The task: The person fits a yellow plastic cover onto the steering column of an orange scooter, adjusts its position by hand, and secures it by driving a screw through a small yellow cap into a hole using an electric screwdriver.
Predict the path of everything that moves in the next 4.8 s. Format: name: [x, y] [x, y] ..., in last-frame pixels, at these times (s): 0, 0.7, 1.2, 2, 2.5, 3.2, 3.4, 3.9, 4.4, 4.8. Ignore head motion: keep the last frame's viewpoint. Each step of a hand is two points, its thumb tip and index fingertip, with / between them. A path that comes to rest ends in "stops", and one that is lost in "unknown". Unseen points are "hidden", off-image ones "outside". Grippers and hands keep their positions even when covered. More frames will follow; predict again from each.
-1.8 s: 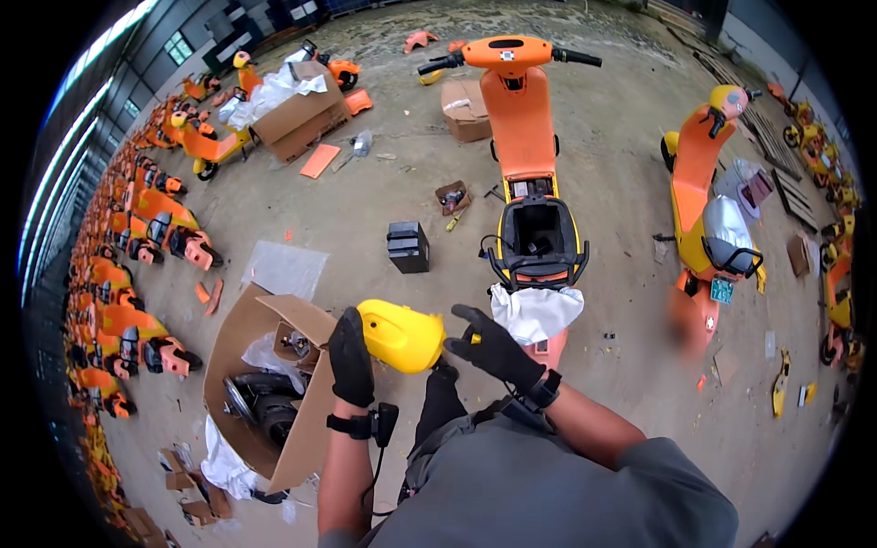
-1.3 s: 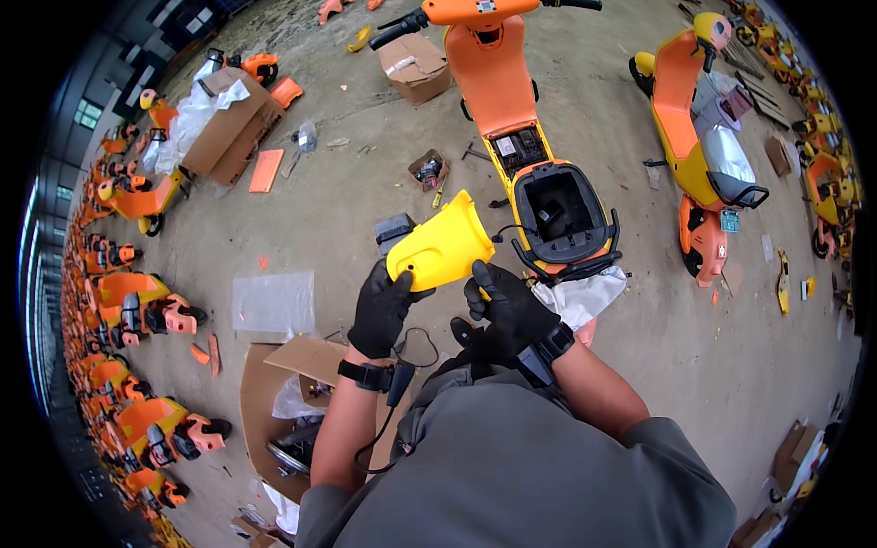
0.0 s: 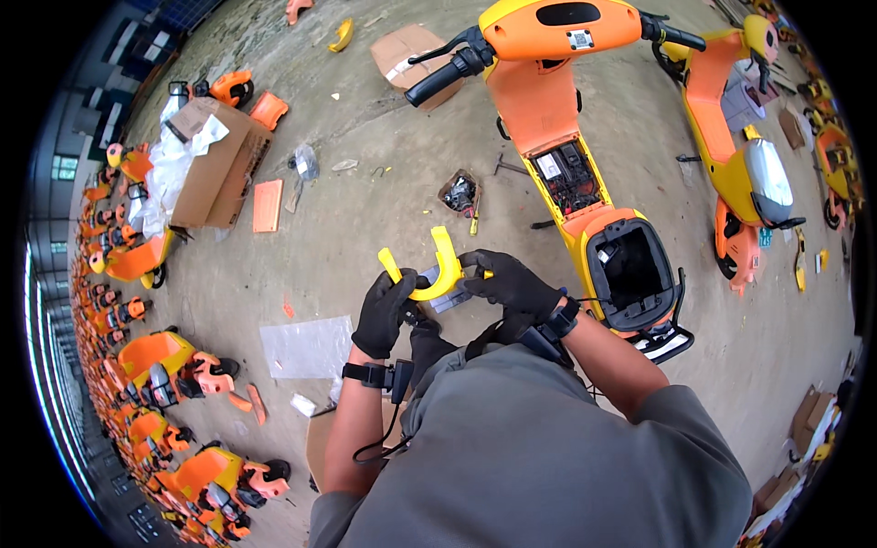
yellow U-shaped plastic cover: [436, 278] [424, 232] [469, 204] [445, 176] [431, 173] [457, 185] [464, 183] [475, 184] [474, 200] [464, 210]
small yellow hook-shaped cap: [488, 274] [466, 266] [508, 217] [542, 198] [545, 167] [550, 181] [541, 173] [519, 160] [487, 177] [472, 186]
left hand: [407, 276]/[417, 274] [394, 226]/[402, 227] [435, 191]/[445, 197] [426, 160]/[430, 165] [410, 162]/[415, 164] [447, 170]/[445, 174] [454, 169]/[453, 169] [484, 169]/[487, 169] [478, 186]/[481, 181] [466, 193]/[470, 189]
right hand: [461, 287]/[456, 263] [438, 266]/[449, 241] [486, 217]/[487, 203] [570, 183]/[539, 177] [531, 160]/[525, 161] [544, 175]/[538, 177] [534, 165]/[528, 170] [512, 159]/[509, 162] [491, 174]/[486, 177] [476, 186]/[473, 184]

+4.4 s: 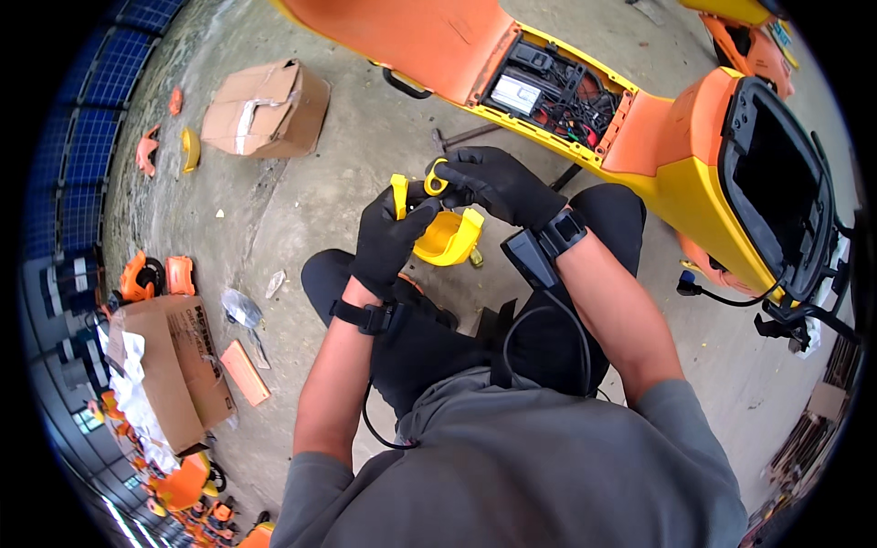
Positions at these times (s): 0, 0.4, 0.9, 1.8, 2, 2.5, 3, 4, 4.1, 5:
yellow U-shaped plastic cover: [445, 237] [440, 270] [427, 264] [401, 251] [403, 246] [411, 245] [415, 238] [368, 133] [367, 128] outside
small yellow hook-shaped cap: [436, 178] [420, 218] [400, 216] [376, 214] [364, 189] [393, 163] [406, 148] [452, 127] [451, 130] [462, 53]
left hand: [432, 208]/[432, 194] [420, 239]/[423, 222] [401, 236]/[405, 221] [402, 257]/[390, 218] [408, 276]/[388, 224] [402, 250]/[398, 236] [406, 244]/[405, 232] [325, 145]/[338, 140] [325, 142]/[337, 137] outside
right hand: [440, 168]/[435, 180] [428, 212]/[420, 210] [410, 206]/[406, 206] [398, 220]/[387, 202] [388, 202]/[381, 185] [403, 170]/[404, 156] [412, 156]/[418, 147] [435, 100]/[425, 110] [434, 103]/[422, 109] [395, 72]/outside

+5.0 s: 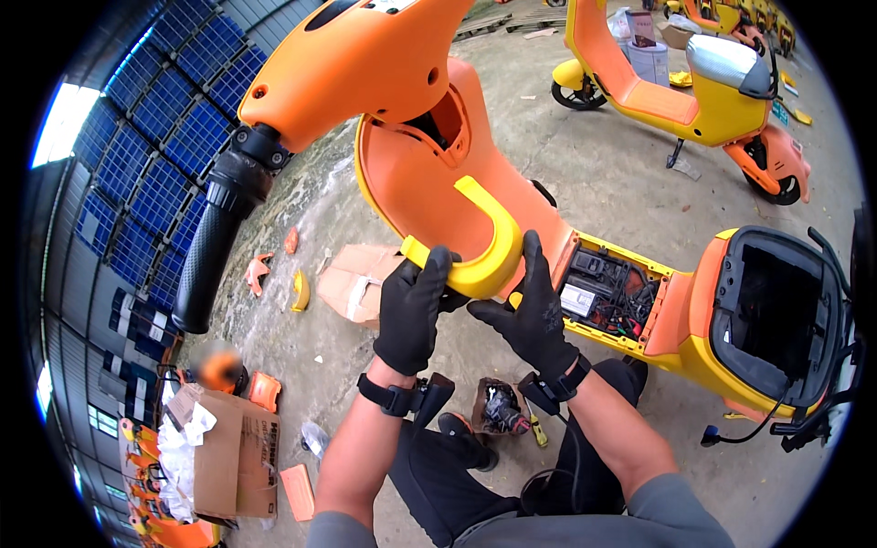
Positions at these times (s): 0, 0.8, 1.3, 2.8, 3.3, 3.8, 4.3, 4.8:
yellow U-shaped plastic cover: [485, 253] [483, 147] [460, 129] [448, 128] [440, 123] [417, 133] [414, 136] [420, 135]
small yellow hook-shaped cap: [515, 299] [523, 192] [496, 169] [491, 153] [468, 145] hidden hidden hidden
left hand: [435, 251]/[456, 262] [420, 178]/[358, 148] [433, 159]/[375, 118] [432, 158]/[372, 120] [413, 169]/[363, 126] [396, 168]/[343, 136] [397, 178]/[341, 147] [395, 181]/[340, 148]
right hand: [475, 309]/[530, 237] [477, 203]/[532, 133] [457, 181]/[502, 111] [455, 172]/[483, 101] [434, 162]/[465, 88] [428, 165]/[460, 90] [442, 154]/[443, 102] [453, 153]/[468, 104]

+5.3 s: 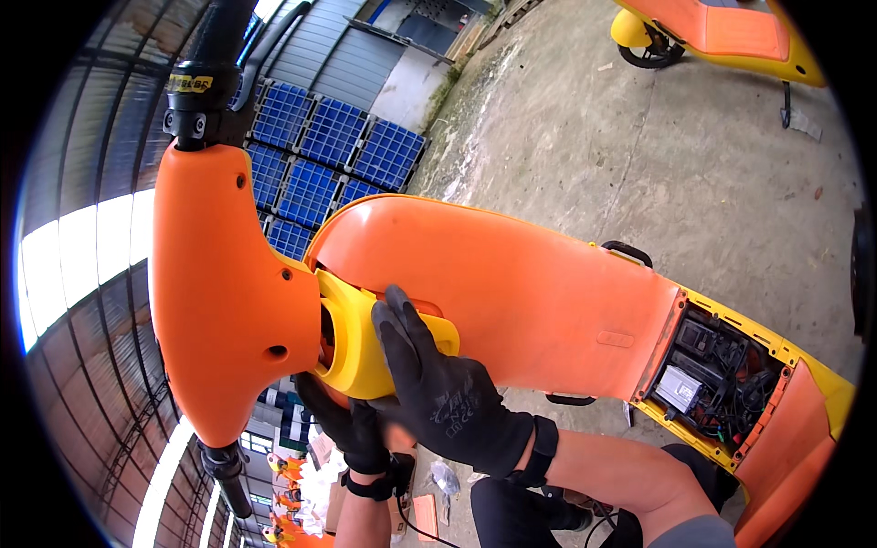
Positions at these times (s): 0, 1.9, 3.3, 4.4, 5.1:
small yellow hook-shaped cap: hidden hidden [423, 331] [406, 321] hidden
left hand: [359, 387]/[303, 358] [355, 377]/[309, 350] [353, 378]/[302, 350] [338, 384]/[304, 355] [336, 392]/[300, 364]
right hand: [381, 385]/[387, 306] [379, 362]/[368, 297] [384, 334]/[379, 288] [365, 322]/[382, 298] [399, 366]/[380, 316]

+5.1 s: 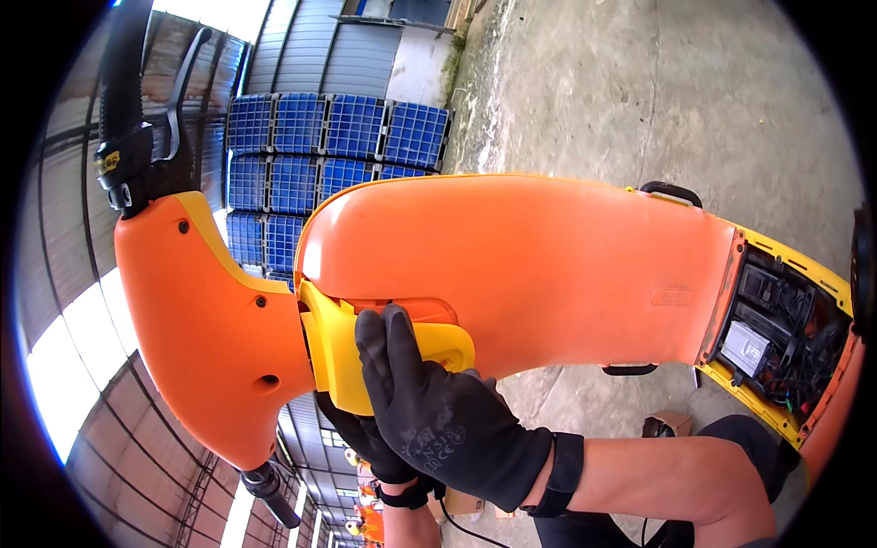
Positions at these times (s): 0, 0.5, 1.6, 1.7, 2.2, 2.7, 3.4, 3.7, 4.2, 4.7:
yellow U-shaped plastic cover: [367, 353] [366, 355] [367, 357] [368, 356] [371, 363] [370, 370] [389, 406] [391, 389] [388, 392] [392, 396]
left hand: [361, 402]/[326, 376] [363, 409]/[327, 384] [404, 388]/[396, 370] [397, 389]/[385, 373] [409, 395]/[395, 364] [400, 394]/[347, 370] [372, 395]/[350, 370] [354, 402]/[354, 364] [352, 402]/[343, 370] [350, 405]/[352, 368]
right hand: [411, 372]/[376, 323] [409, 379]/[374, 331] [402, 392]/[365, 340] [409, 389]/[371, 336] [394, 401]/[369, 350] [400, 417]/[374, 359] [444, 434]/[405, 384] [440, 439]/[409, 374] [440, 436]/[409, 367] [444, 431]/[407, 377]

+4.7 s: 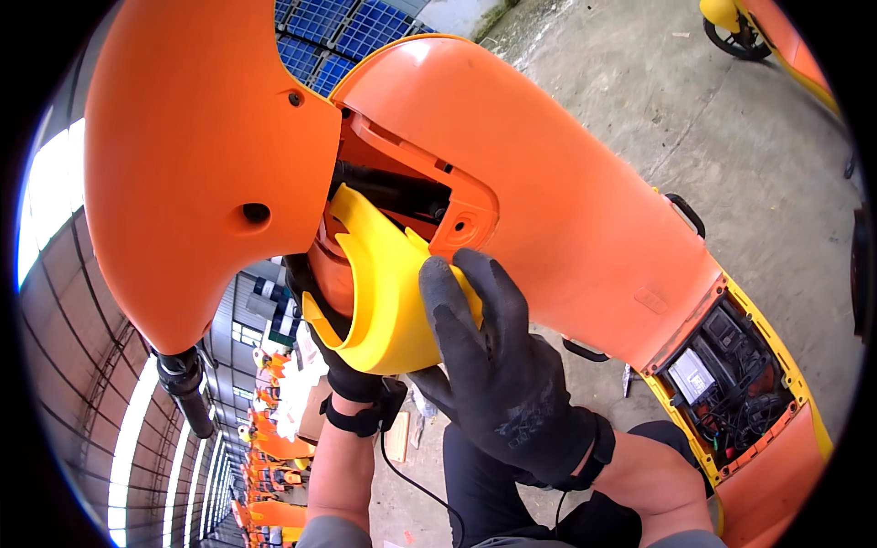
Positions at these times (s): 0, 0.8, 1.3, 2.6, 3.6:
yellow U-shaped plastic cover: [389, 293] [401, 239] [386, 250] [382, 227] [373, 215]
left hand: [305, 296]/[317, 255] [405, 280]/[303, 235] [341, 316]/[304, 248] [313, 290]/[296, 237] [310, 284]/[303, 233]
right hand: [430, 353]/[431, 271] [454, 306]/[440, 216] [444, 300]/[426, 218] [427, 257]/[442, 155] [410, 253]/[439, 159]

